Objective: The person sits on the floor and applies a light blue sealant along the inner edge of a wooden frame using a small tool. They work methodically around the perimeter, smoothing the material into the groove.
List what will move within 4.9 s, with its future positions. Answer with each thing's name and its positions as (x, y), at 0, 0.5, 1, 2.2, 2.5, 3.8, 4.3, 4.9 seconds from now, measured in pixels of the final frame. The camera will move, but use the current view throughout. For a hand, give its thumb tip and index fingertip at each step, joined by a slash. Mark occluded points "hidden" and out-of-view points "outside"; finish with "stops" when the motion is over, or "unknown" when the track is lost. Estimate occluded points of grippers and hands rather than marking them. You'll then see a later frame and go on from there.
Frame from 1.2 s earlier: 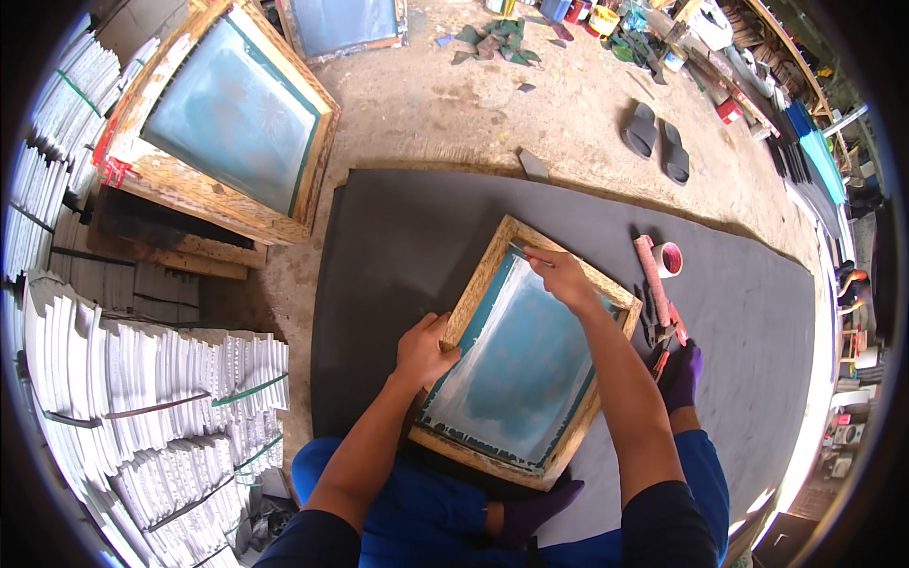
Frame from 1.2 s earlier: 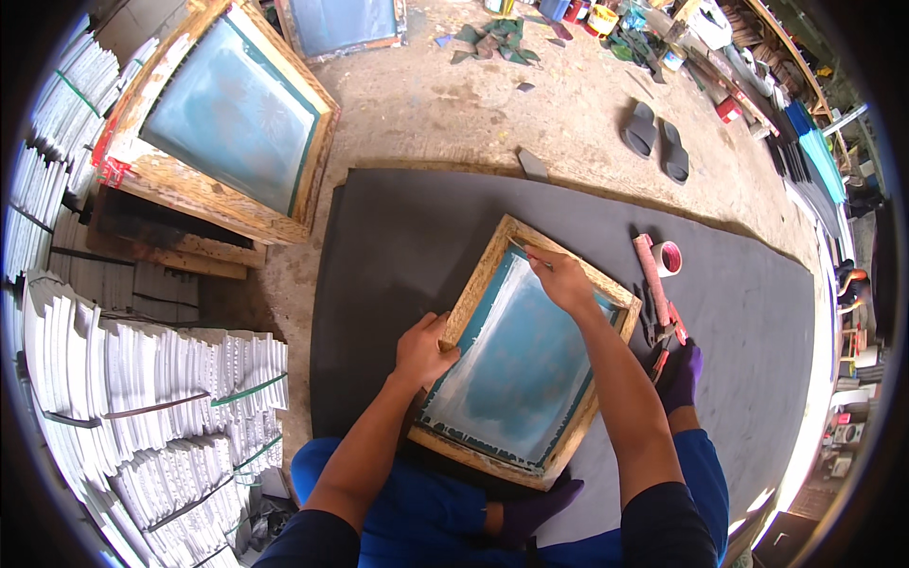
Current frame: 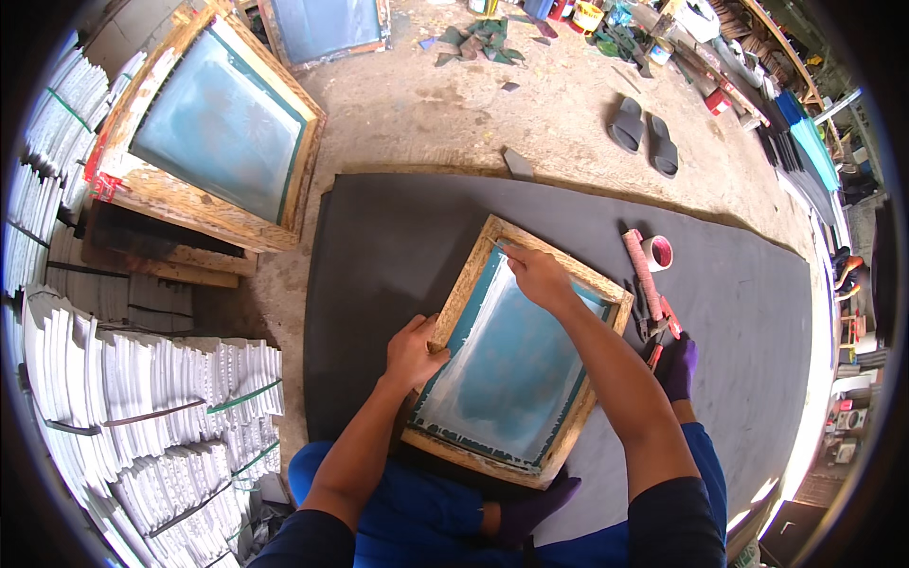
right hand: (509, 261)/(502, 247) (507, 273)/(507, 262) (510, 259)/(503, 250) (506, 272)/(501, 256) (504, 267)/(499, 254) (503, 266)/(502, 252) (513, 266)/(507, 253) (507, 281)/(501, 265)

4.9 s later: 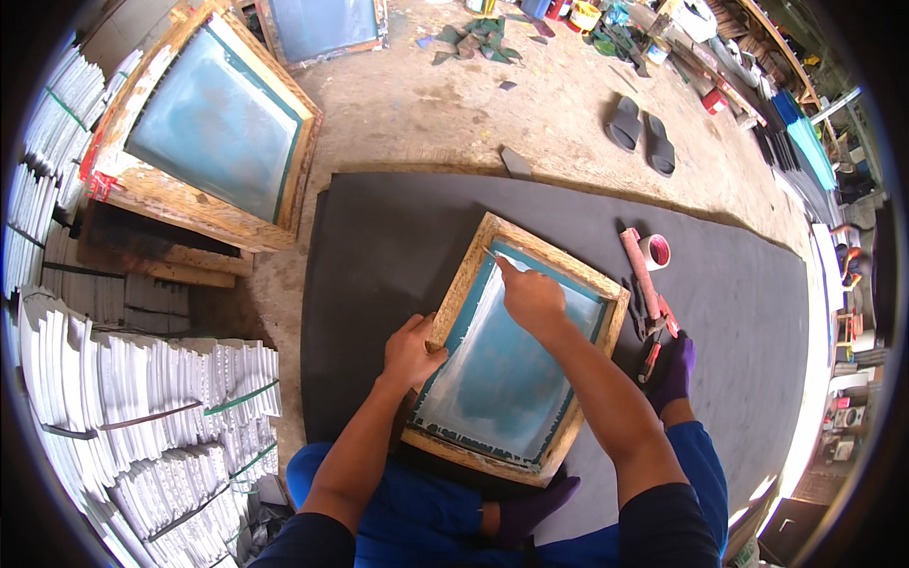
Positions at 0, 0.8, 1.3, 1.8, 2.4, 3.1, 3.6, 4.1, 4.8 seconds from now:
right hand: (508, 280)/(502, 263) (508, 269)/(501, 260) (513, 259)/(510, 246) (511, 256)/(505, 241) (507, 258)/(502, 245) (508, 254)/(504, 248) (514, 239)/(506, 245) (512, 253)/(508, 241) (492, 262)/(493, 253)

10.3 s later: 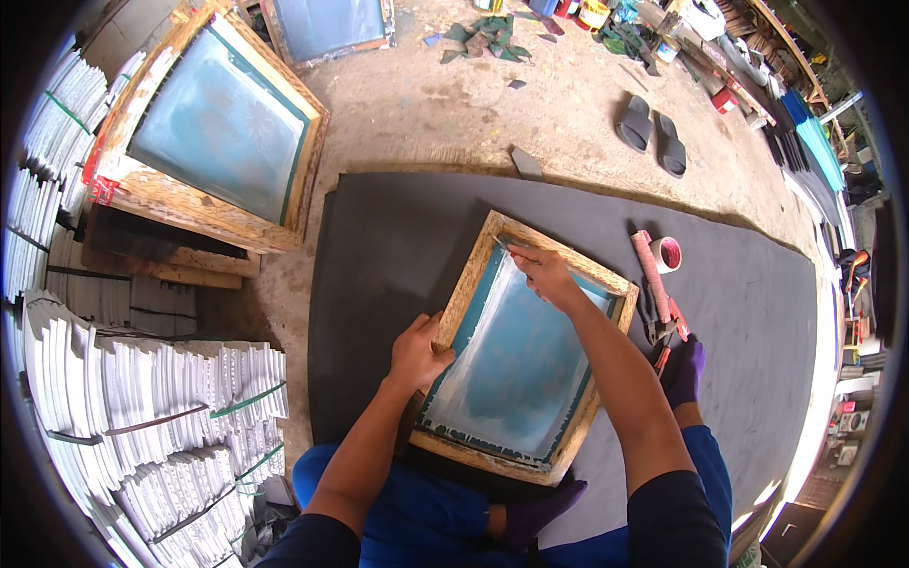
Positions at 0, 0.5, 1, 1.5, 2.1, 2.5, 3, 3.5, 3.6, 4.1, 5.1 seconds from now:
wooden screen-printing frame with blue mesh: (517, 349) (517, 349) (517, 349) (517, 348) (519, 351) (523, 350) (524, 362) (528, 376) (533, 375) (539, 380) (519, 387)
small red-handled screwdriver: (513, 253) (512, 248) (515, 250) (501, 239) (537, 270) (579, 350) (583, 375) (580, 393) (575, 396) (527, 373) (515, 332)
left hand: (450, 352)/(445, 313) (451, 352)/(446, 312) (451, 352)/(445, 312) (452, 352)/(446, 311) (454, 350)/(441, 311) (433, 390)/(412, 359) (424, 406)/(413, 386) (426, 411)/(416, 387) (430, 407)/(423, 384) (440, 415)/(429, 385) (434, 420)/(412, 405)
right hand: (518, 260)/(511, 250) (518, 259)/(514, 243) (520, 254)/(510, 249) (512, 254)/(509, 239) (535, 286)/(543, 268) (578, 366)/(588, 356) (582, 387)/(588, 369) (579, 407)/(585, 393) (573, 407)/(580, 393) (528, 386)/(533, 367) (521, 347)/(517, 330)

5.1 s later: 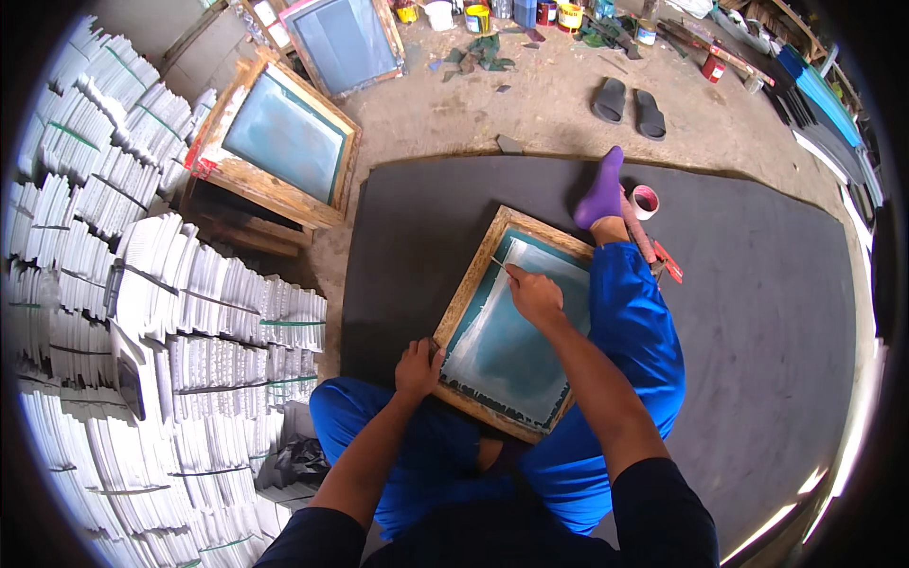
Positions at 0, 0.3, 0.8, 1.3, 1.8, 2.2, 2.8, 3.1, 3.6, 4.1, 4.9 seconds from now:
right hand: (511, 280)/(509, 268) (515, 277)/(513, 266) (515, 276)/(512, 265) (517, 273)/(513, 261) (513, 270)/(512, 261) (518, 270)/(517, 255) (516, 271)/(512, 260) (516, 273)/(513, 260) (514, 267)/(515, 258) (519, 262)/(513, 270) (516, 275)/(515, 265)

